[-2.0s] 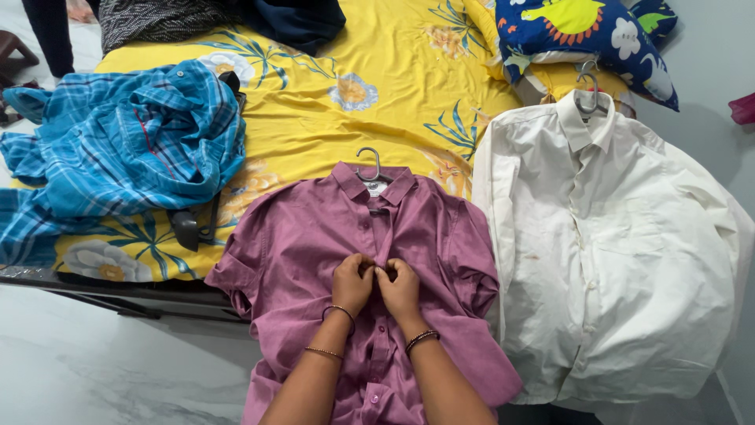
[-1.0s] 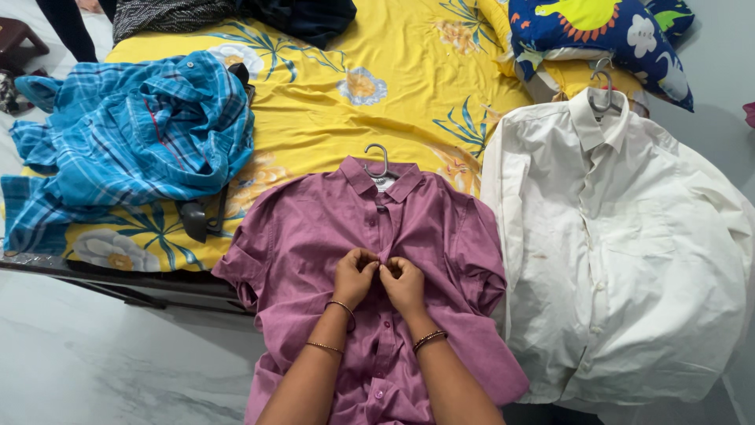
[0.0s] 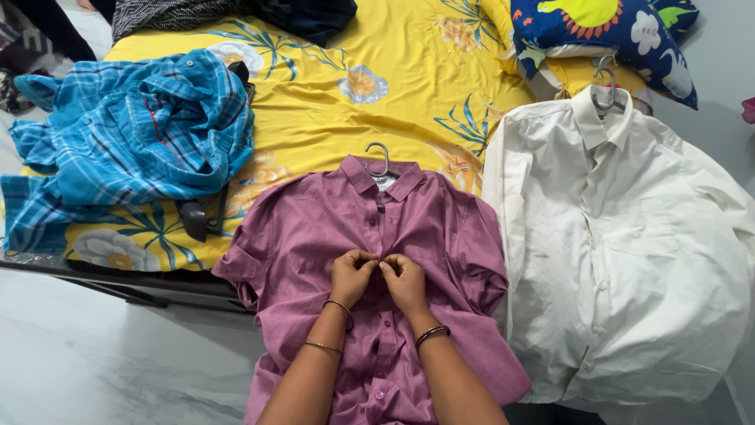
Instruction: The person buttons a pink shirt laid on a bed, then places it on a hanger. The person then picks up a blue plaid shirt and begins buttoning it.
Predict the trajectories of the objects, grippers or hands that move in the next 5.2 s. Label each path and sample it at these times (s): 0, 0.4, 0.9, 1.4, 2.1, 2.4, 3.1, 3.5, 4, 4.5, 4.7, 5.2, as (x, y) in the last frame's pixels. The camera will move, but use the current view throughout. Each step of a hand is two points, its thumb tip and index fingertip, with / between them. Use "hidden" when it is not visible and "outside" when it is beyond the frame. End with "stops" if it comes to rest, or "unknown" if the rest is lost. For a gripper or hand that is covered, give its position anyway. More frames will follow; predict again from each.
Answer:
left hand: (374, 260)/(376, 257) (375, 259)/(375, 258) (373, 257)/(373, 257) (375, 260)/(373, 258) (371, 263)/(369, 259) (313, 270)/(285, 255) (288, 306)/(289, 267) (346, 260)/(346, 247) (372, 241)/(368, 235) (376, 242)/(374, 241) stops
right hand: (383, 264)/(382, 262) (380, 265)/(385, 263) (381, 262)/(383, 259) (381, 263)/(386, 263) (384, 268)/(382, 272) (412, 285)/(426, 257) (444, 311)/(429, 295) (403, 258)/(403, 249) (382, 241)/(388, 240) (384, 240)/(384, 238) stops

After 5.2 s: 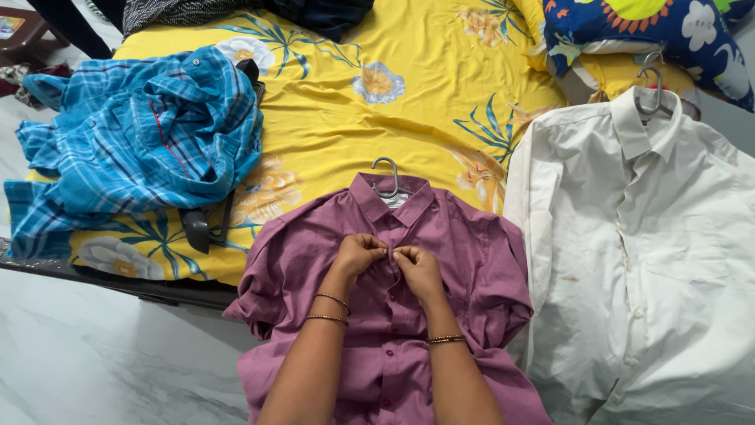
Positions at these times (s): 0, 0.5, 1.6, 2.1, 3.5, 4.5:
pink shirt on a grey hanger: (387, 315) (385, 314) (380, 310) (380, 302) (379, 289) (385, 293)
left hand: (386, 251)/(386, 250) (383, 249)/(382, 249) (374, 248)/(374, 234) (372, 253)/(373, 232) (375, 258)/(369, 224) (331, 232)/(302, 205)
right hand: (395, 254)/(393, 253) (387, 255)/(392, 254) (386, 245)/(392, 232) (382, 200)/(388, 197) (382, 224)/(388, 194) (450, 214)/(480, 194)

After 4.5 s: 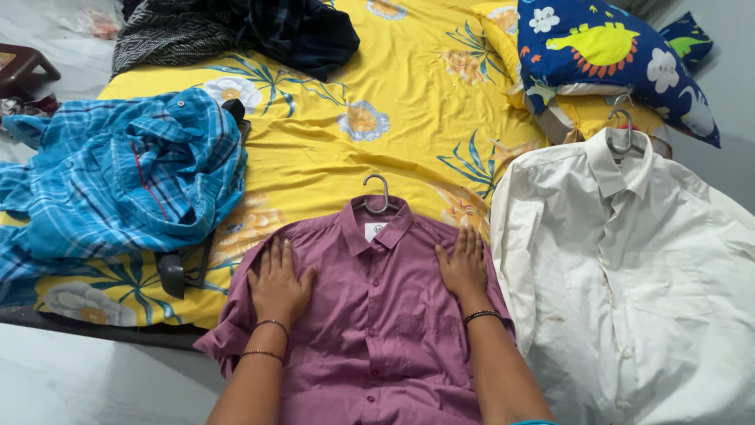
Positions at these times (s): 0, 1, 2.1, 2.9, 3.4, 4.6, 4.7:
pink shirt on a grey hanger: (372, 331) (368, 322) (368, 327) (364, 323) (368, 319) (364, 346) (363, 361)
left hand: (316, 267)/(287, 239) (353, 262)/(333, 226) (352, 264)/(335, 243) (367, 269)/(360, 237) (350, 250)/(340, 230) (275, 237)/(272, 228) (260, 249)/(258, 237)
right hand: (437, 246)/(466, 226) (379, 226)/(379, 208) (393, 249)/(400, 235) (382, 236)/(382, 224) (409, 239)/(411, 223) (470, 247)/(474, 238) (486, 258)/(490, 250)

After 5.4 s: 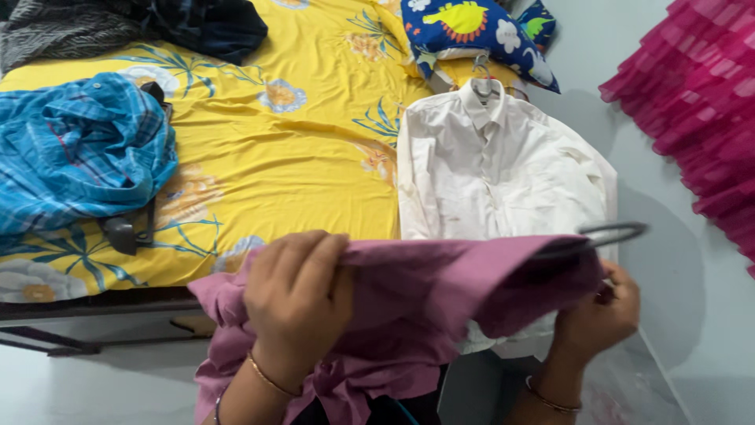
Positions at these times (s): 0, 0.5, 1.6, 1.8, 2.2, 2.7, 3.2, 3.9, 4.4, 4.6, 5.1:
pink shirt on a grey hanger: (395, 307) (555, 350) (521, 224) (515, 209) (496, 216) (504, 208) (505, 214) stops
blue plaid shirt: (77, 156) (77, 156) (77, 156) (77, 156) (77, 156) (77, 156) (77, 156) (77, 156) (49, 179) (57, 180) (63, 182)
left hand: (341, 257)/(338, 238) (542, 332)/(553, 311) (487, 118)/(482, 115) (464, 98)/(460, 96) (432, 115)/(426, 118) (438, 144)/(436, 132) (427, 194)/(427, 189) (313, 242)/(311, 235) (170, 222)/(159, 211) (160, 220)/(146, 203) (137, 219)/(132, 227)
right hand: (586, 262)/(592, 267) outside (675, 98)/(678, 88) (628, 94)/(630, 86) (503, 130)/(513, 123) (470, 159)/(480, 149) (438, 205)/(445, 193) (321, 253)/(322, 237) (206, 257)/(208, 244) (190, 246)/(191, 235) (145, 249)/(142, 232)

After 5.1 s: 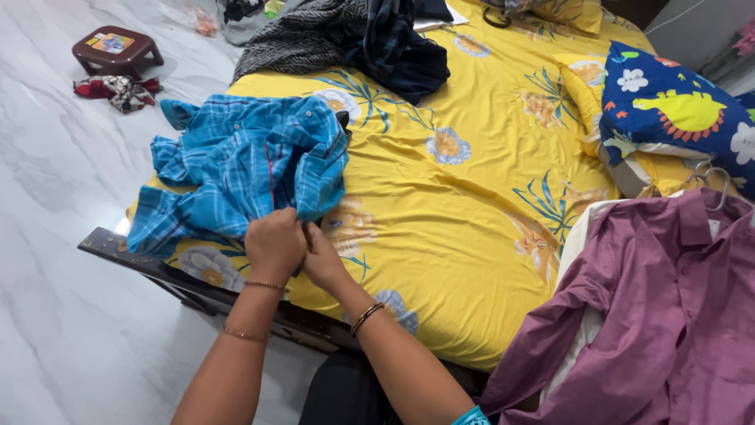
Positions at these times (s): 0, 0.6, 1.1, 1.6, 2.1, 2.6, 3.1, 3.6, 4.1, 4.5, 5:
blue plaid shirt: (250, 168) (239, 201) (241, 258) (258, 347) outside outside (450, 414) outside outside outside (442, 363)
left hand: (297, 219)/(291, 226) (295, 288)/(288, 298) (276, 326)/(312, 318) (293, 414)/(318, 395) outside/(475, 413) (486, 387)/(496, 376) outside outside (327, 364)/(328, 346) (324, 335)/(334, 297) (435, 314)/(422, 271)
right hand: (291, 246)/(291, 228) (284, 307)/(275, 290) (321, 413)/(305, 402) outside/(454, 407) (573, 392)/(581, 380) (436, 405)/(462, 363) (492, 405)/(474, 373) outside outside outside (472, 315)/(506, 290)

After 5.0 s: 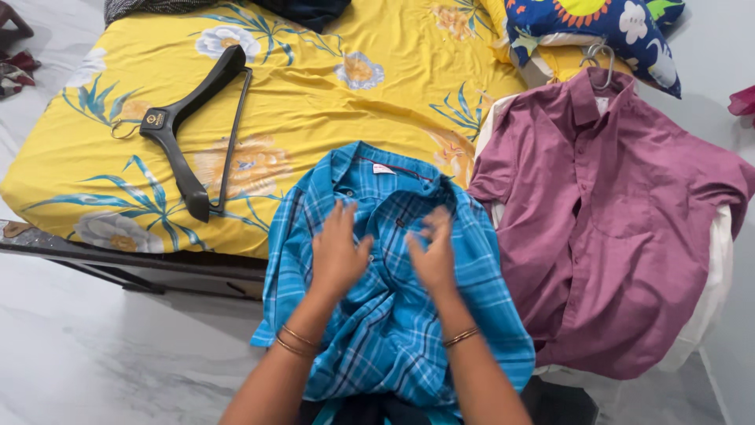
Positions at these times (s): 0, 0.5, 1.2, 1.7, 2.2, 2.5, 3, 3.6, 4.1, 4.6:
left hand: (371, 239)/(351, 201) (332, 285)/(336, 262) (353, 275)/(357, 264) (361, 260)/(367, 249) (367, 266)/(374, 245) (374, 260)/(373, 249) (382, 256)/(378, 249) (385, 256)/(381, 247) (379, 251)/(375, 249) (379, 252)/(377, 250)
right hand: (408, 236)/(437, 208) (400, 285)/(404, 260) (392, 277)/(396, 269) (377, 260)/(384, 257) (386, 253)/(390, 253) (384, 257)/(385, 254) (385, 254)/(384, 251) (386, 248)/(385, 250) (384, 250)/(387, 248) (391, 248)/(391, 247)

